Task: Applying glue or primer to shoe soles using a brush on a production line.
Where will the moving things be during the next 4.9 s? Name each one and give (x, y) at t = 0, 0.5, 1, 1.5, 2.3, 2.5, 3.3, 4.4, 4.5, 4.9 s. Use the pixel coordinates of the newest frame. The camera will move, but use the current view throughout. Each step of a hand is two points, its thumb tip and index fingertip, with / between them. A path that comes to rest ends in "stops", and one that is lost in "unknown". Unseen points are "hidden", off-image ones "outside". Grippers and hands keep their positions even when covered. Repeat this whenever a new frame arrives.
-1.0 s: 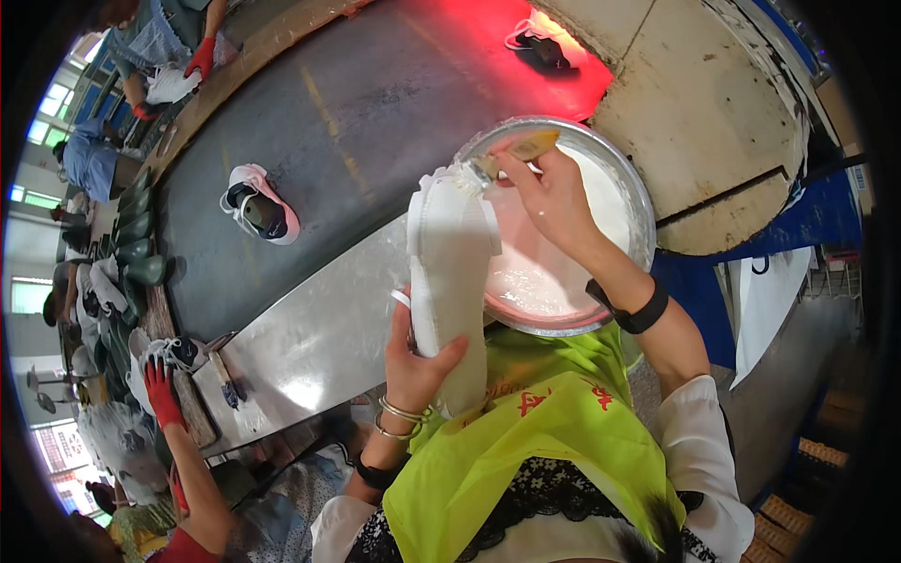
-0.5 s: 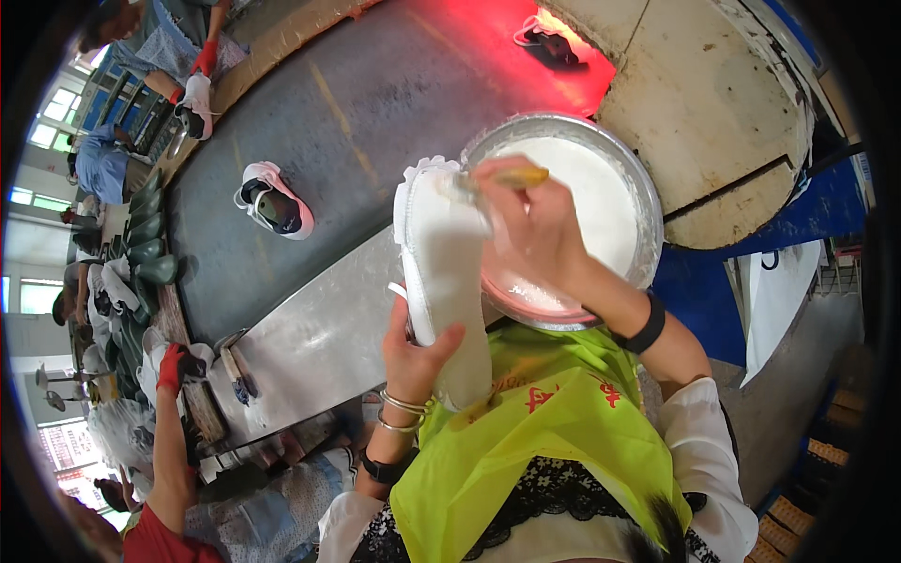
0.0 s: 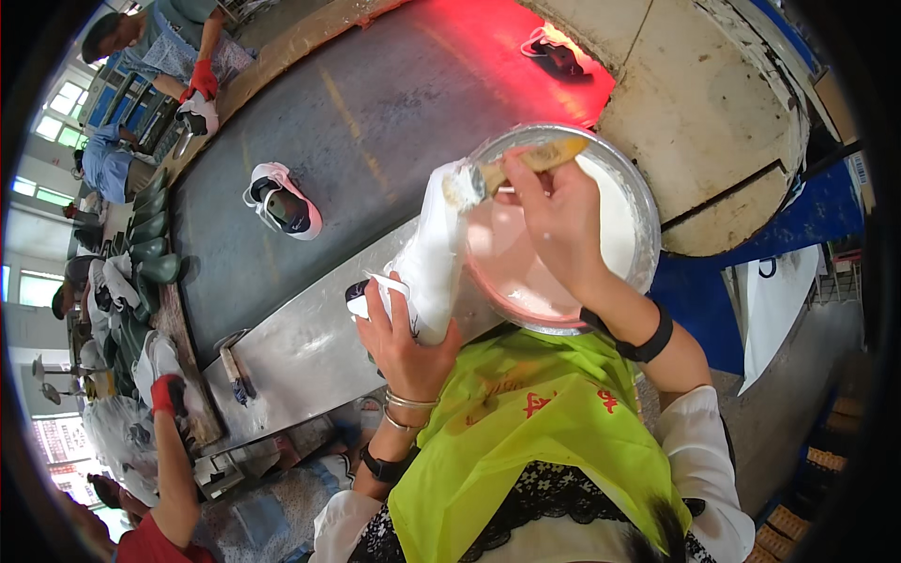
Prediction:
wooden-handled glue brush: (515, 166) (512, 181) (525, 206) (530, 209) (543, 203) (557, 169) (551, 220) (517, 229) (552, 214) (629, 201)
white sneaker on a last: (427, 265) (409, 261) (418, 258) (422, 259) (409, 279) (425, 274) (425, 266) (405, 266) (402, 213) (481, 55)
left hand: (448, 325)/(400, 281) (432, 319)/(387, 278) (438, 318)/(399, 277) (433, 320)/(379, 274) (415, 328)/(400, 291) (433, 324)/(410, 285) (427, 315)/(416, 280) (394, 300)/(399, 280) (389, 231)/(398, 223) (491, 37)/(469, 40)
right hand: (509, 164)/(509, 161) (502, 178)/(503, 177) (514, 210)/(516, 206) (522, 205)/(517, 200) (540, 205)/(548, 204) (549, 171)/(550, 171) (546, 212)/(539, 208) (514, 235)/(510, 218) (548, 216)/(540, 204) (641, 195)/(637, 193)

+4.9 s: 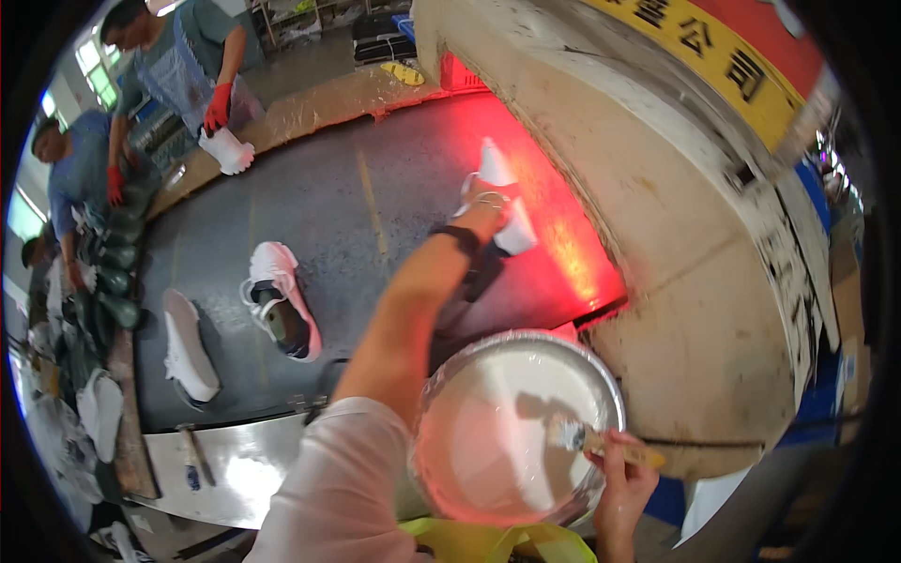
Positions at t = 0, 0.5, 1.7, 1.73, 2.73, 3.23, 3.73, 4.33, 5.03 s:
wooden-handled glue brush: (602, 443) (609, 449) (549, 416) (515, 405) (530, 426) (505, 427) (499, 435) (476, 479) (489, 437)
white sneaker on a last: (500, 204) (563, 205) stops
white sneaker on a last: (283, 300) (283, 300) (320, 438) (328, 460) (382, 507) (418, 502) (410, 489) (406, 472) (404, 479)
left hand: (516, 181)/(492, 174) (517, 225)/(477, 202) (313, 470)/(320, 433) (324, 494)/(331, 451) (380, 535)/(362, 484) (406, 529)/(380, 474) (405, 517)/(370, 462) (402, 500)/(358, 451) (397, 509)/(361, 452)
right hand: (616, 443)/(613, 433) (623, 449)/(620, 437) (546, 419)/(542, 400) (525, 406)/(519, 389) (523, 431)/(526, 421) (496, 441)/(491, 427) (489, 452)/(490, 437) (478, 479)/(479, 460) (488, 447)/(477, 428)

